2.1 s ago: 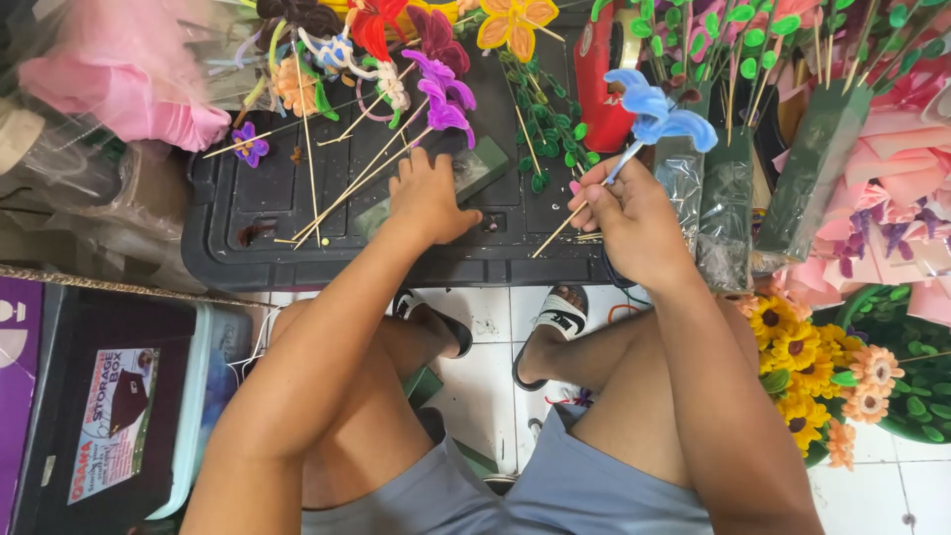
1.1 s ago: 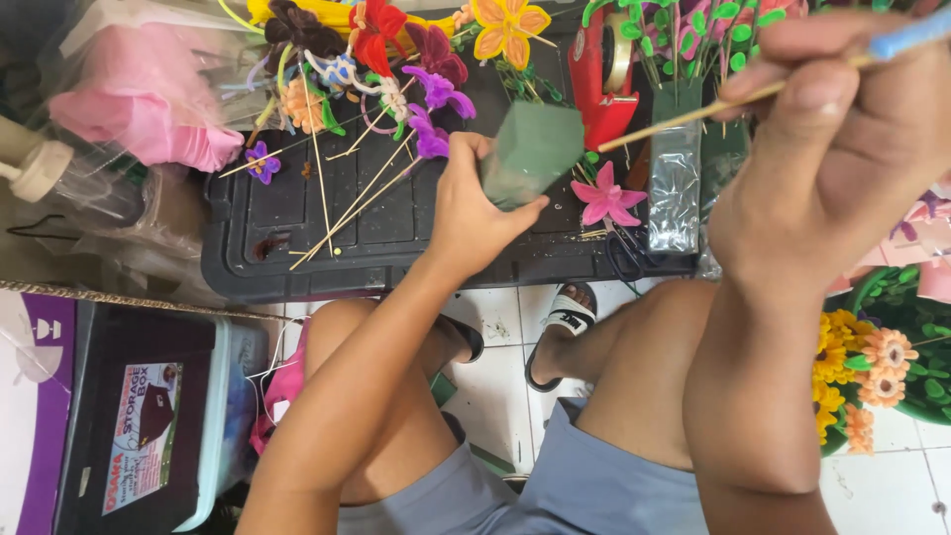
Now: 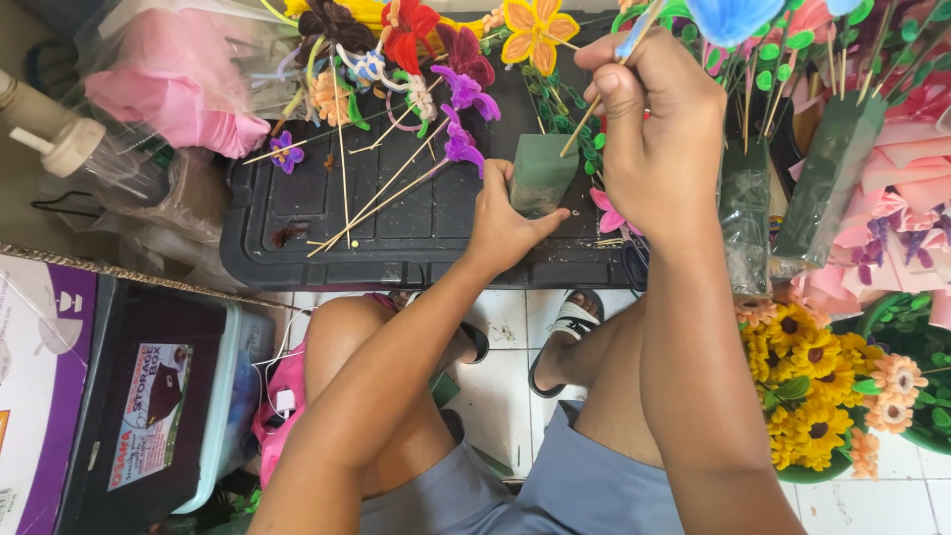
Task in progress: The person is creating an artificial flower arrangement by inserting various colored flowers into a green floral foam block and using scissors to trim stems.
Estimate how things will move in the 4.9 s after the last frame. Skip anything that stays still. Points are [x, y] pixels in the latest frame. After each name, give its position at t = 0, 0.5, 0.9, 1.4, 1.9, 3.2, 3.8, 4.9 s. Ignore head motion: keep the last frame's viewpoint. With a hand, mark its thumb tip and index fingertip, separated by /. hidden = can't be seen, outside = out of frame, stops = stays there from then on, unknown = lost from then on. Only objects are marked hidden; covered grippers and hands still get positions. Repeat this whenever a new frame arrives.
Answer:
blue pipe-cleaner lily on a stick: [654, 21] [631, 26] [620, 33] [621, 30] [622, 29] [650, 32] [641, 36] [612, 51]
right hand: [613, 62]/[585, 62] [587, 72]/[557, 66] [580, 79]/[552, 72] [579, 78]/[552, 73] [583, 78]/[556, 72] [586, 82]/[558, 77] [581, 84]/[556, 81] [570, 137]/[565, 145]

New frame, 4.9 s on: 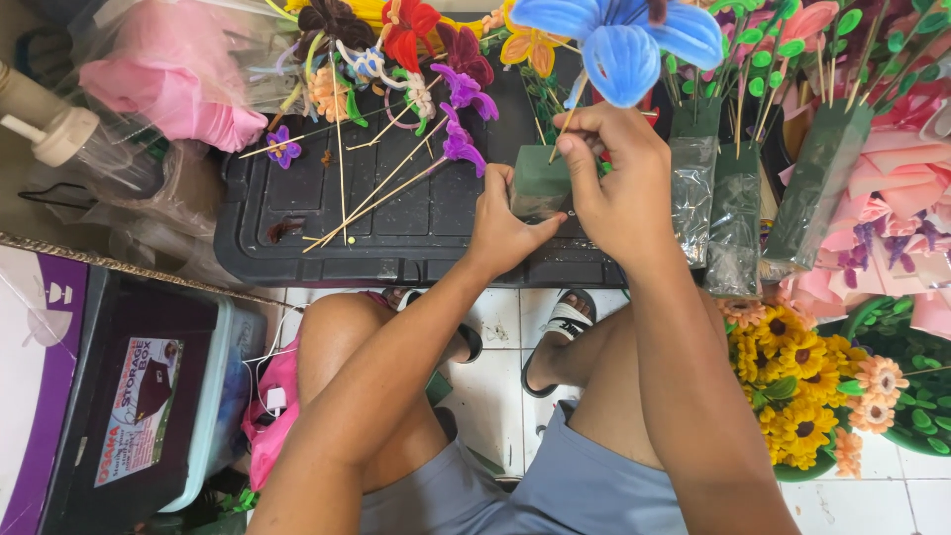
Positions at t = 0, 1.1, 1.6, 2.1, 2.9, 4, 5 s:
blue pipe-cleaner lily on a stick: [612, 51] [589, 45] [212, 42] [76, 45] [287, 41] [405, 46] [461, 82]
green floral foam block: [539, 183] [528, 167] [309, 113] [269, 126] [373, 118] [437, 122] [431, 187]
purple pipe-cleaner lily on a stick: [458, 146] [458, 146] [458, 146] [452, 134] [571, 105] [636, 81] [517, 133]
left hand: [560, 217]/[515, 188] [553, 204]/[500, 171] [393, 134]/[277, 97] [359, 138]/[247, 114] [454, 143]/[330, 99] [501, 155]/[433, 97] [544, 201]/[540, 140]
right hand: [570, 134]/[564, 142] [621, 115]/[611, 115] [447, 207]/[443, 213] [419, 165]/[420, 170] [553, 185]/[543, 185] [561, 168]/[558, 163] [553, 214]/[521, 213]

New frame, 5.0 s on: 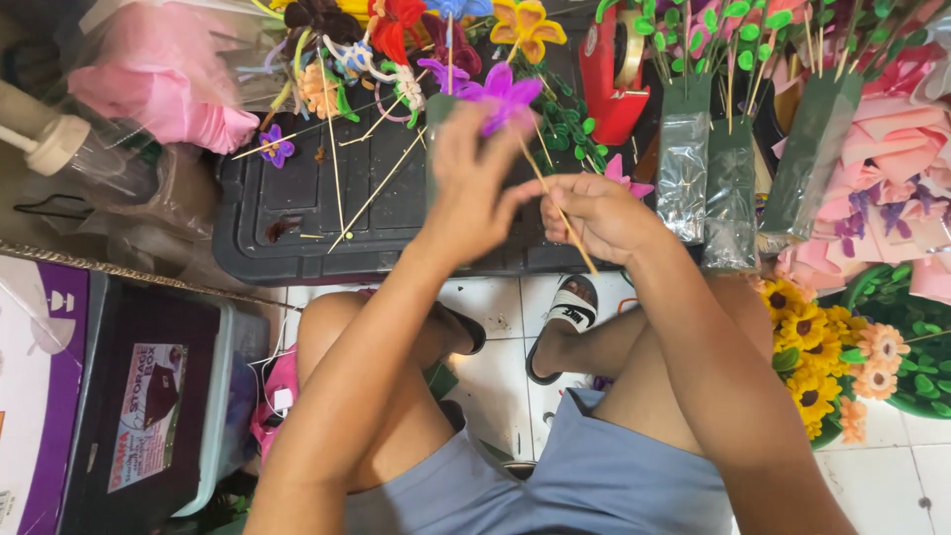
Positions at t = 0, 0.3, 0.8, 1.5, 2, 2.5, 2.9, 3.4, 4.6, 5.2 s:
purple pipe-cleaner lily on a stick: [507, 107] [470, 134] [527, 147] [484, 366] [483, 371] [487, 375] [482, 390] [484, 397] stops
scissors with dark blue handles: [618, 234] [618, 234] [618, 234] [618, 234] [613, 245] [600, 282] [595, 275] [593, 269] [573, 279] [573, 272]
left hand: [538, 182]/[531, 120] [615, 259]/[634, 246] [670, 281]/[681, 282] [558, 216]/[572, 212] [538, 220]/[554, 217] [529, 224]/[539, 201] [546, 248]/[556, 219] [553, 263]/[565, 235] [541, 273]/[551, 246] [540, 272]/[552, 246]
right hand: [547, 194]/[516, 196] [612, 221]/[617, 236] [643, 247]/[632, 252] [617, 261]/[627, 255] [623, 273]/[642, 247] [598, 318]/[614, 286] [568, 288]/[577, 274] [571, 269]/[567, 271] [555, 286]/[554, 288] [553, 274]/[551, 284]

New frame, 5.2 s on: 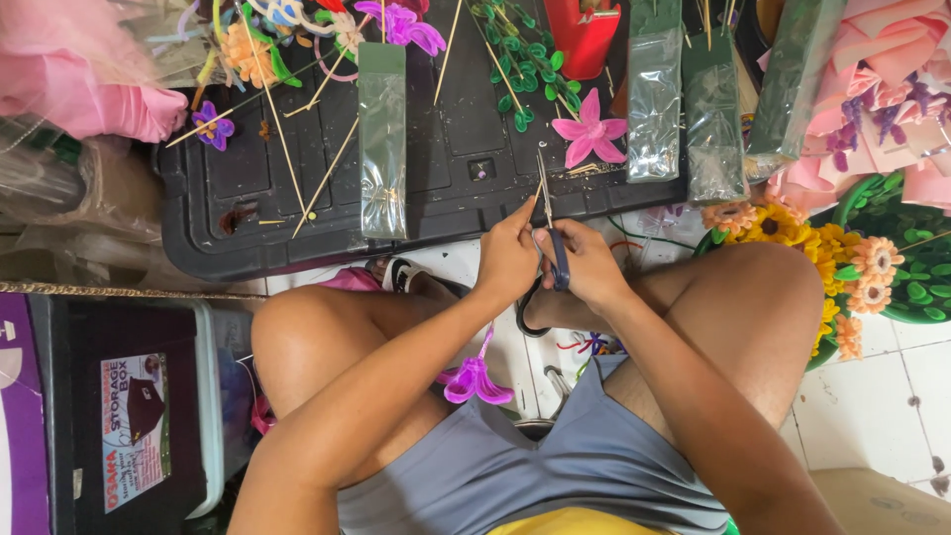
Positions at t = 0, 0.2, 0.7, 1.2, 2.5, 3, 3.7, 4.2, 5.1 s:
blue pipe-cleaner lily on a stick: [382, 19] [382, 19] [382, 19] [382, 19] [382, 19] [382, 19] outside outside outside
green floral foam block: [382, 141] [382, 141] [382, 141] [382, 141] [382, 141] [380, 139] [451, 96] [465, 113] [465, 118]
purple pipe-cleaner lily on a stick: [474, 376] [474, 377] [477, 377] [463, 376] [521, 342] outside outside [495, 29] outside
scissors with dark blue handles: [553, 227] [550, 231] [551, 228] [551, 226] [557, 193] stops
left hand: [521, 231]/[531, 201] [520, 233]/[530, 201] [520, 231]/[530, 200] [520, 234]/[530, 202] [491, 176]/[508, 184] [399, 125]/[386, 127] [439, 136]/[430, 97] [455, 150]/[450, 108] [455, 154]/[451, 114]
right hand: [535, 231]/[535, 242] [536, 233]/[534, 244] [536, 226]/[534, 238] [536, 229]/[537, 242] [491, 227]/[480, 229] outside/[612, 5] outside outside outside

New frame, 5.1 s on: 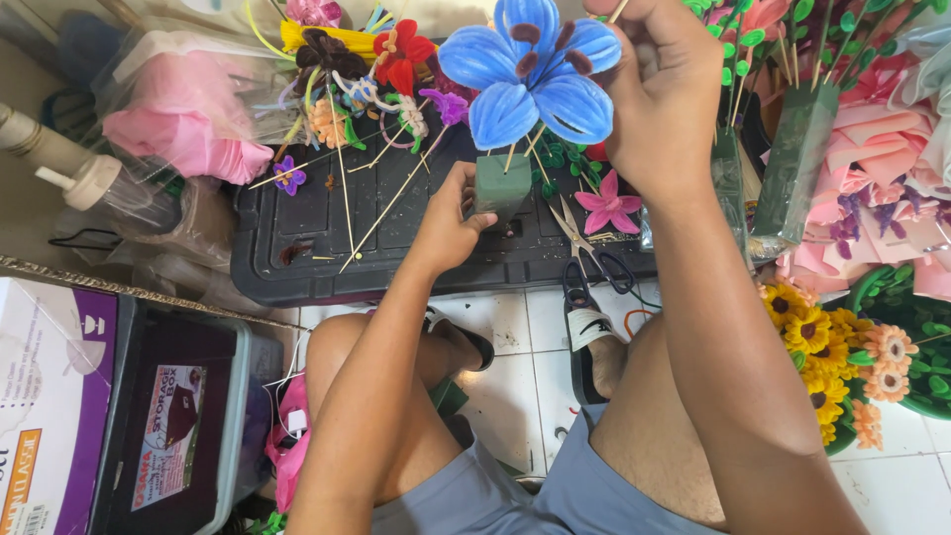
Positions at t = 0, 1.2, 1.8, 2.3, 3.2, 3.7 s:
blue pipe-cleaner lily on a stick: [528, 82] [528, 82] [528, 82] [528, 82] [528, 82] [497, 141]
green floral foam block: [502, 187] [500, 182] [499, 182] [498, 182] [499, 182] [507, 212]
purple pipe-cleaner lily on a stick: [615, 15] [531, 133] [528, 133] [525, 134] [528, 134] [646, 50]
right hand: [597, 27]/[588, 18] [567, 57]/[551, 44] [558, 94]/[541, 85] [555, 105]/[543, 121] [548, 104]/[539, 103] [535, 135]/[526, 140]

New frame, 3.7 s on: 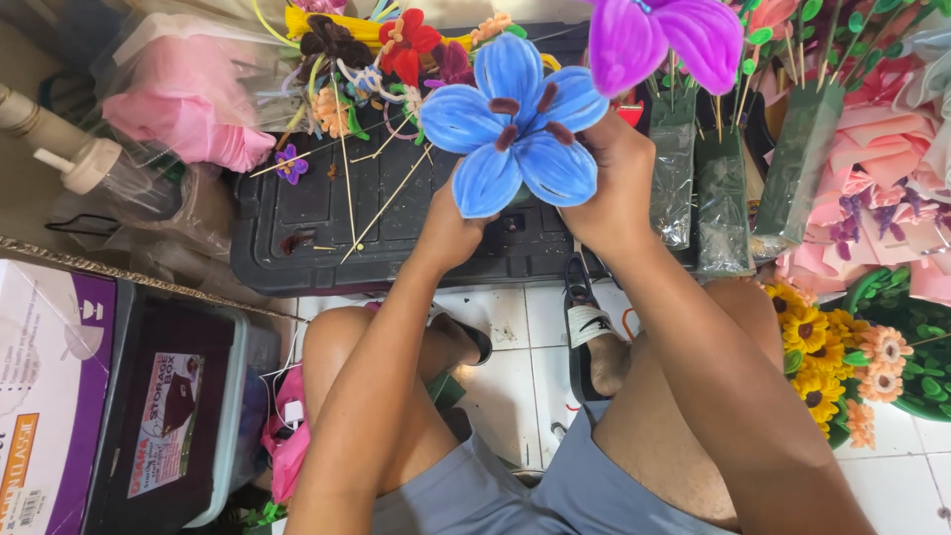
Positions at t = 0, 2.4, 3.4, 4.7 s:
blue pipe-cleaner lily on a stick: [514, 128] [523, 77] [531, 92] [566, 117]
green floral foam block: [513, 205] [505, 176] [510, 180] [518, 178]
purple pipe-cleaner lily on a stick: [661, 42] [716, 3] hidden [742, 10]
right hand: [546, 126]/[537, 130] [543, 149]/[550, 123] [527, 141]/[523, 142] [544, 141]/[543, 151]

